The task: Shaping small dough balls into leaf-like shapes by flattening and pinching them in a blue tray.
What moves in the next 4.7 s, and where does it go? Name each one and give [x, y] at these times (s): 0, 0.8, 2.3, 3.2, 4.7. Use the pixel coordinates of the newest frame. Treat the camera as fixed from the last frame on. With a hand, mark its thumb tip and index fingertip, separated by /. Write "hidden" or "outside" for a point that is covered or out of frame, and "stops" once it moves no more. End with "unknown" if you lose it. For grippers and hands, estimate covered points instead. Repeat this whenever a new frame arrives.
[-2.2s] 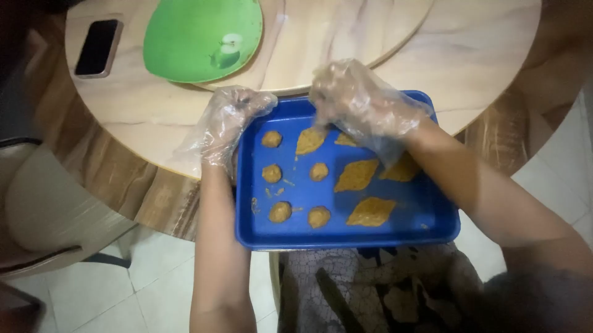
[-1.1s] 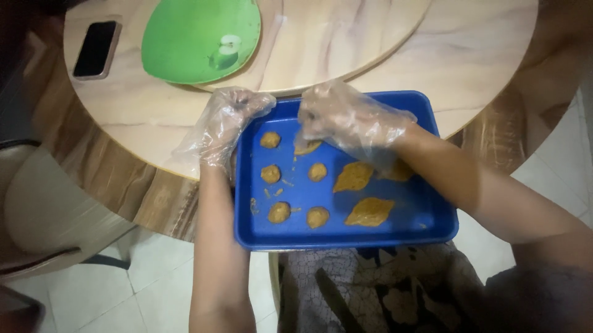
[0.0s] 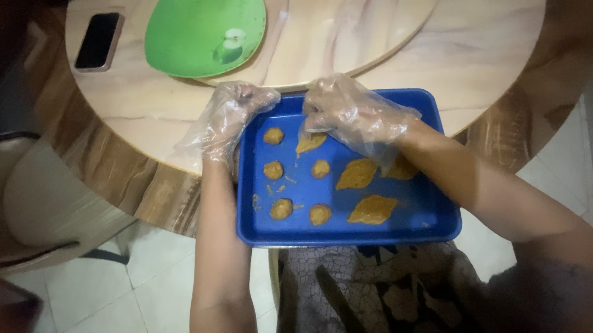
right hand: [311, 127]/[320, 134] [310, 124]/[328, 128] [300, 117]/[313, 123] [304, 116]/[305, 132] [313, 127]/[316, 133]

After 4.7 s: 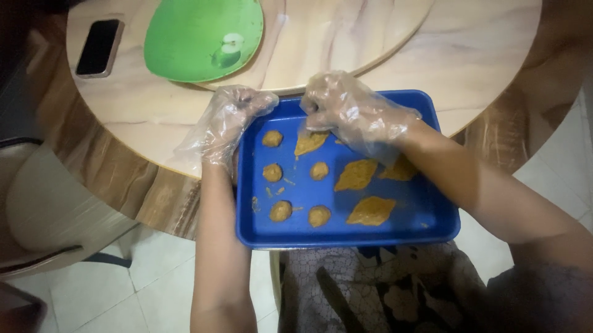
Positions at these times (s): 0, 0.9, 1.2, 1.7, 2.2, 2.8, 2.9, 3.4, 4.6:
right hand: [312, 128]/[315, 134] [307, 129]/[307, 132] [310, 124]/[308, 127] [325, 117]/[322, 125] [321, 109]/[316, 139] [305, 121]/[308, 146] [305, 122]/[307, 145] [299, 122]/[303, 144] [297, 157]/[297, 144]

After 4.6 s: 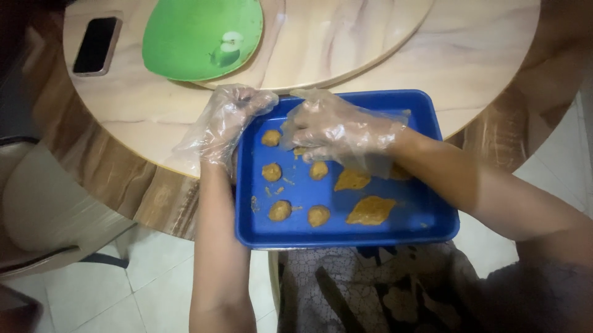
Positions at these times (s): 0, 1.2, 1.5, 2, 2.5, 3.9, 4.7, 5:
right hand: [297, 157]/[297, 145] [315, 156]/[316, 135] [315, 152]/[313, 132] [321, 143]/[327, 127] [323, 133]/[339, 122] [313, 122]/[327, 134] [302, 128]/[305, 142] [304, 125]/[307, 138]

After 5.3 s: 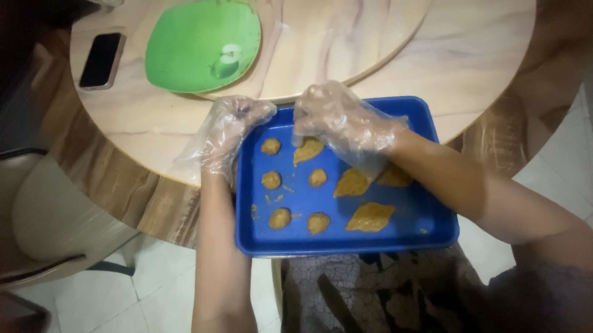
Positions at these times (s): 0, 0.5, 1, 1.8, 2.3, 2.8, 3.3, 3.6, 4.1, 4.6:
right hand: [300, 130]/[302, 144] [296, 153]/[297, 144] [290, 171]/[301, 156] [294, 144]/[305, 151] [305, 139]/[318, 150] [312, 124]/[325, 137] [306, 122]/[317, 139] [306, 125]/[319, 133] [296, 133]/[309, 139] [296, 146]/[305, 144]

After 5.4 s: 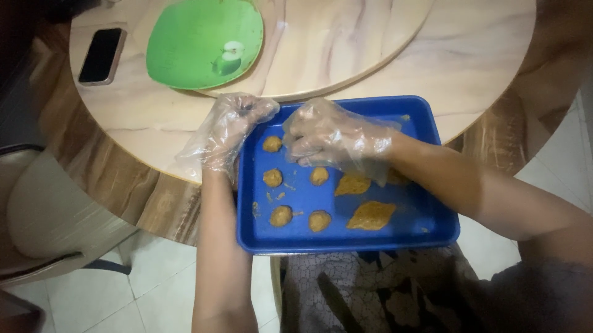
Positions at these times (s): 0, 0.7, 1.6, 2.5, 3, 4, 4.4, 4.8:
right hand: [295, 162]/[297, 156] [298, 142]/[307, 151] [305, 139]/[315, 150] [318, 110]/[327, 136] [312, 128]/[316, 140] [296, 133]/[307, 150] [292, 152]/[297, 153] [288, 163]/[298, 160]

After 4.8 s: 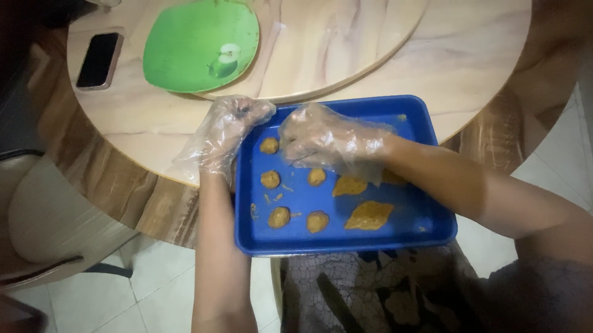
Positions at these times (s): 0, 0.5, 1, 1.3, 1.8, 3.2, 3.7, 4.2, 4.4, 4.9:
right hand: [284, 165]/[294, 161] [306, 146]/[295, 137] [306, 128]/[312, 137] [304, 119]/[312, 128] [308, 126]/[318, 134] [305, 135]/[319, 139] [307, 142]/[319, 147] [302, 143]/[311, 150] [298, 151]/[306, 160] [293, 150]/[301, 155]

